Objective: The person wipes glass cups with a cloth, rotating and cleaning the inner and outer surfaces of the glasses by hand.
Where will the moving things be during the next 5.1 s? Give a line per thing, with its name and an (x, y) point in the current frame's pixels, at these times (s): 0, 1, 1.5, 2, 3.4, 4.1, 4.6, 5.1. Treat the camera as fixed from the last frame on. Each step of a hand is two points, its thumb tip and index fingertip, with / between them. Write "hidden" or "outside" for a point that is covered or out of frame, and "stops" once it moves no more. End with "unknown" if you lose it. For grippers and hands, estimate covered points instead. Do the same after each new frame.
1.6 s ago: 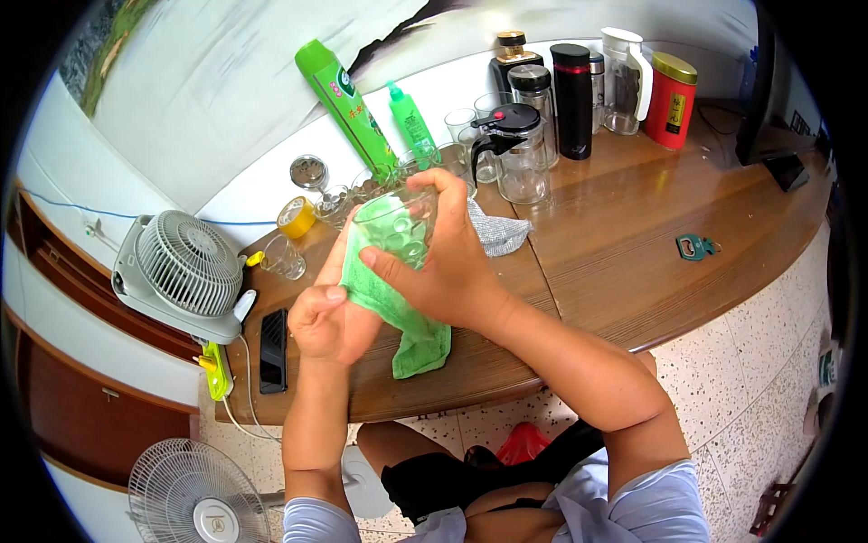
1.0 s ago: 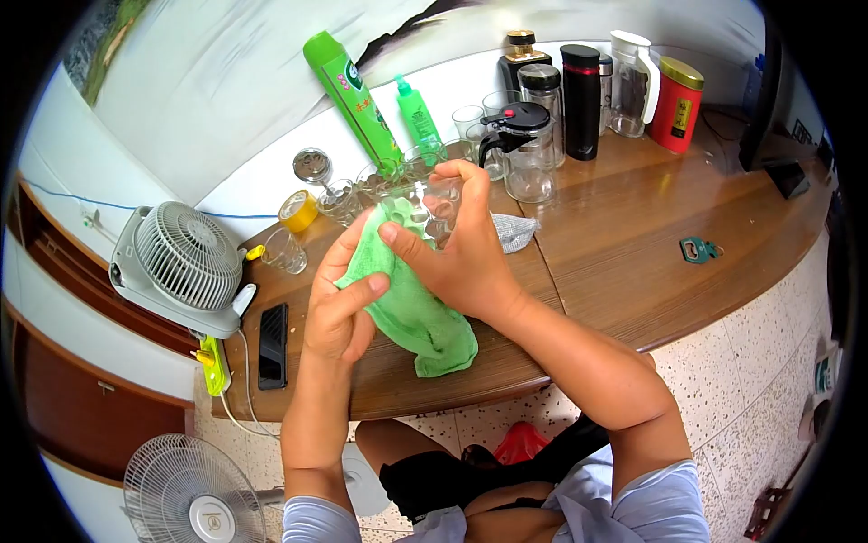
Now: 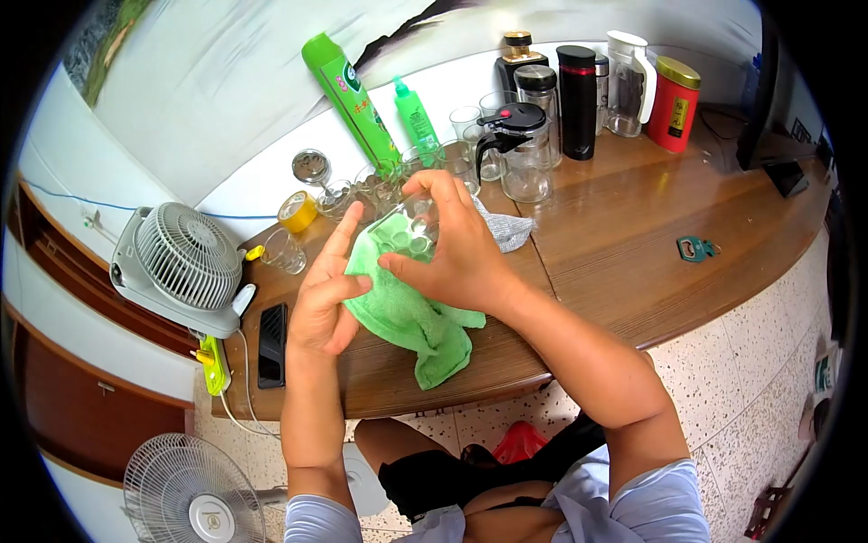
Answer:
clear dimpled glass cup: (406, 233) (408, 222) (403, 230) (366, 277) (381, 275) (385, 255) (381, 281) (374, 279)
green cleaning cloth: (404, 304) (402, 295) (404, 296) (352, 298) (378, 301) (401, 310) (378, 310) (373, 308)
left hand: (367, 284)/(366, 211) (360, 290)/(369, 241) (381, 256)/(392, 228) (290, 240)/(360, 217) (333, 250)/(383, 227) (406, 276)/(406, 232) (343, 270)/(386, 232) (323, 271)/(373, 230)
right hand: (393, 258)/(414, 188) (383, 244)/(413, 188) (379, 251)/(420, 185) (369, 335)/(361, 234) (389, 301)/(371, 239) (416, 273)/(380, 221) (391, 292)/(366, 247) (390, 301)/(351, 253)

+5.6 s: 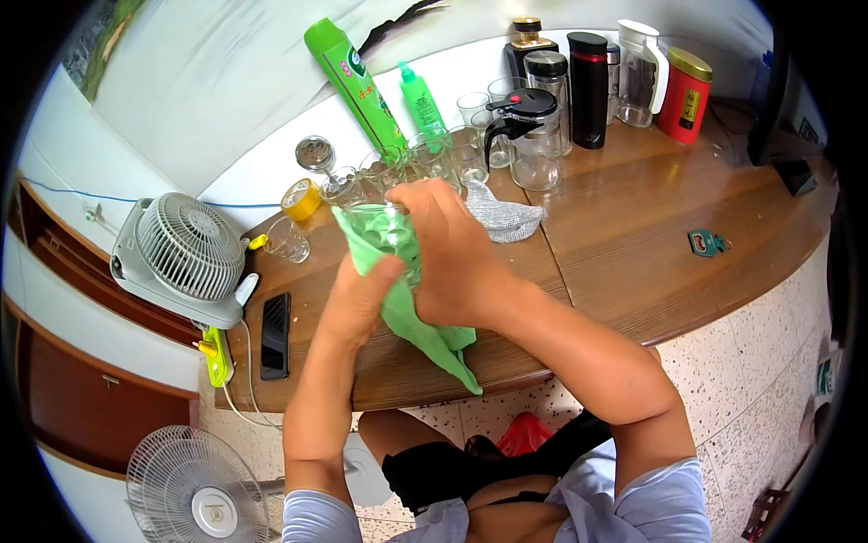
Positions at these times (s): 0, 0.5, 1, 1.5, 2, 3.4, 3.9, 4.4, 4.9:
clear dimpled glass cup: (388, 242) (368, 259) (385, 254) (381, 251) (369, 265) (371, 262) (389, 254) (372, 257) (385, 250)
green cleaning cloth: (401, 299) (357, 294) (400, 293) (378, 295) (365, 297) (366, 301) (400, 300) (375, 310) (396, 298)
left hand: (387, 255)/(403, 219) (282, 244)/(362, 201) (383, 252)/(384, 213) (322, 224)/(383, 214) (292, 225)/(375, 203) (291, 239)/(372, 197) (371, 258)/(363, 192) (315, 241)/(384, 203) (395, 260)/(366, 194)
right hand: (403, 271)/(395, 200) (381, 294)/(374, 188) (415, 283)/(373, 214) (393, 282)/(384, 191) (386, 293)/(360, 212) (376, 297)/(369, 187) (407, 281)/(366, 207) (375, 289)/(384, 187) (411, 278)/(373, 215)

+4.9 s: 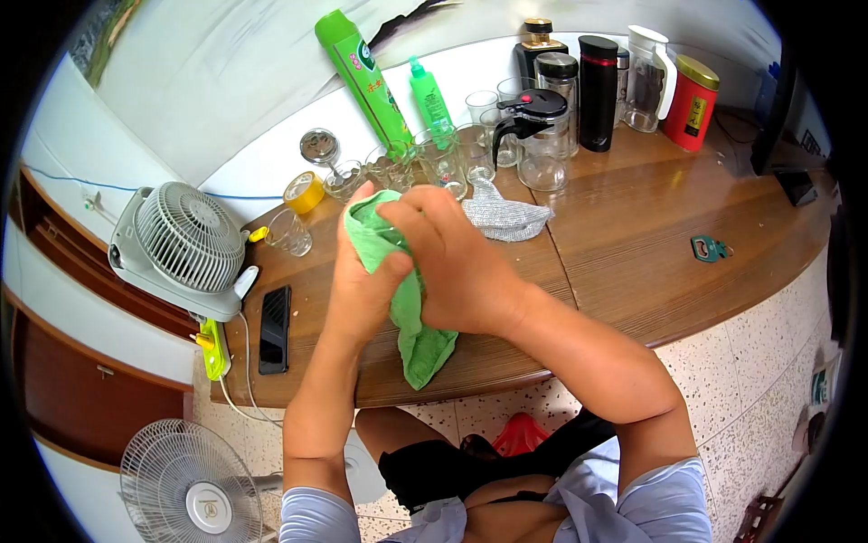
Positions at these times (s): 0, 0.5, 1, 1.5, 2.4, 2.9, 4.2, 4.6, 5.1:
clear dimpled glass cup: (395, 244) (382, 254) (394, 246) (393, 243) (398, 236) (390, 267) (389, 252) (403, 262) (400, 277)
green cleaning cloth: (404, 293) (373, 298) (407, 295) (399, 301) (406, 300) (376, 299) (375, 289) (395, 286) (387, 301)
left hand: (406, 254)/(375, 187) (309, 227)/(389, 200) (399, 257)/(373, 192) (363, 246)/(399, 207) (391, 250)/(405, 202) (333, 215)/(392, 197) (304, 223)/(364, 198) (340, 231)/(360, 196) (333, 202)/(411, 217)
right hand: (419, 274)/(385, 208) (384, 289)/(394, 185) (417, 273)/(385, 200) (394, 274)/(407, 173) (411, 268)/(407, 169) (387, 294)/(361, 202) (404, 285)/(378, 211) (406, 278)/(381, 210) (416, 303)/(345, 242)

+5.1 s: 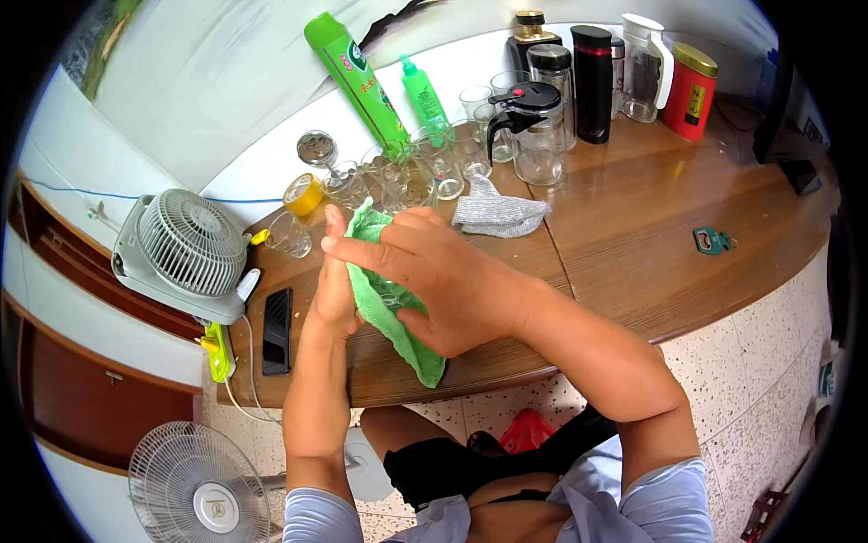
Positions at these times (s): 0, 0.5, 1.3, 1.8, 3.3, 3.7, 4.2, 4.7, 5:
clear dimpled glass cup: (391, 278) (398, 274) (391, 240) (383, 262) (386, 253) (385, 249) (378, 261) (383, 256) (387, 254)
left hand: (323, 205)/(402, 217) (332, 210)/(412, 226) (336, 210)/(401, 208) (322, 231)/(392, 207) (364, 240)/(381, 201) (316, 216)/(391, 205) (303, 217)/(387, 199) (337, 221)/(388, 202) (324, 209)/(393, 200)
right hand: (408, 303)/(331, 246) (405, 303)/(330, 231) (397, 285)/(361, 185) (395, 304)/(342, 230) (401, 283)/(343, 193) (391, 286)/(371, 179) (380, 296)/(352, 186) (402, 287)/(347, 200) (393, 291)/(365, 182)

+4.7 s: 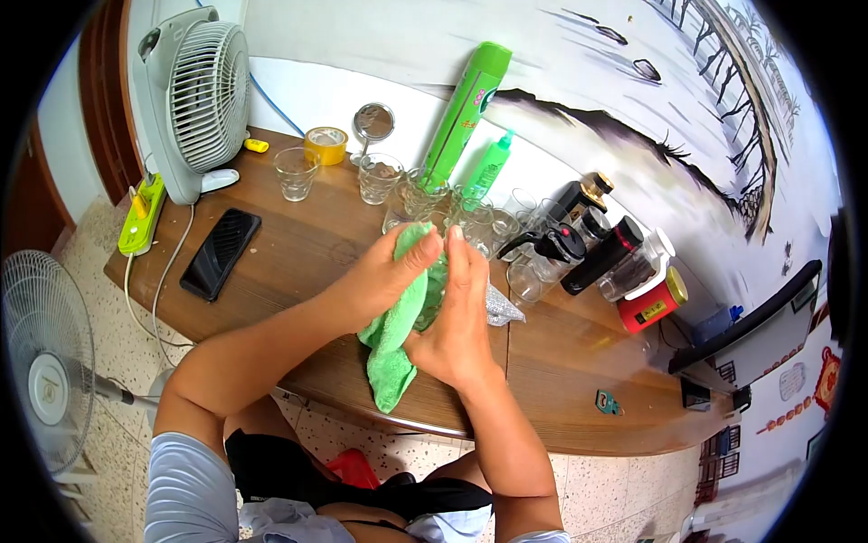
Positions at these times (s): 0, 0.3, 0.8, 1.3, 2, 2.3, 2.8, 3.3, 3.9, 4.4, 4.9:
left hand: (432, 232)/(450, 240) (412, 206)/(457, 243) (401, 195)/(450, 237) (427, 230)/(436, 225) (419, 213)/(439, 233) (415, 200)/(457, 242) (398, 185)/(463, 242) (398, 195)/(441, 235) (405, 199)/(440, 231) (408, 216)/(430, 223) (433, 220)/(455, 249)
right hand: (408, 310)/(459, 227) (407, 311)/(480, 227) (403, 305)/(486, 225) (411, 314)/(453, 226) (411, 309)/(465, 227) (410, 306)/(495, 224) (411, 305)/(495, 227) (407, 315)/(480, 235) (416, 307)/(480, 239) (418, 314)/(453, 236) (427, 307)/(478, 233)

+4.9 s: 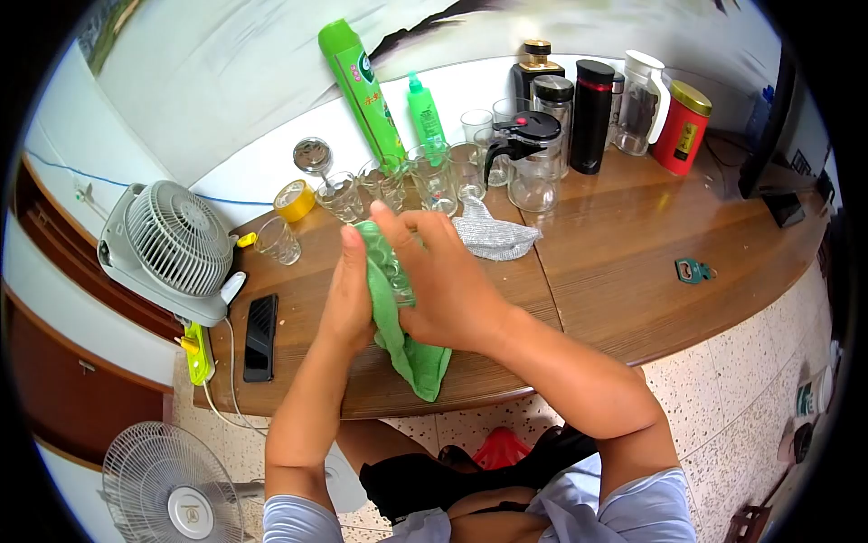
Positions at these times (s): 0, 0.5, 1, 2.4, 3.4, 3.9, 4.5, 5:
clear dimpled glass cup: (391, 266) (385, 257) (379, 269) (388, 281) (383, 259) (364, 273) (363, 275) (382, 270)
green cleaning cloth: (389, 312) (390, 316) (368, 305) (377, 313) (384, 314) (353, 310) (354, 312) (382, 315)
left hand: (339, 222)/(404, 221) (341, 229)/(403, 223) (295, 226)/(362, 200) (320, 230)/(385, 214) (320, 223)/(388, 213) (285, 227)/(368, 201) (283, 225)/(369, 204) (331, 242)/(361, 204)
right hand: (408, 291)/(383, 202) (403, 283)/(385, 192) (392, 301)/(367, 220) (385, 303)/(361, 224) (388, 289)/(399, 184) (378, 305)/(383, 199) (378, 301)/(374, 201) (396, 299)/(355, 221)

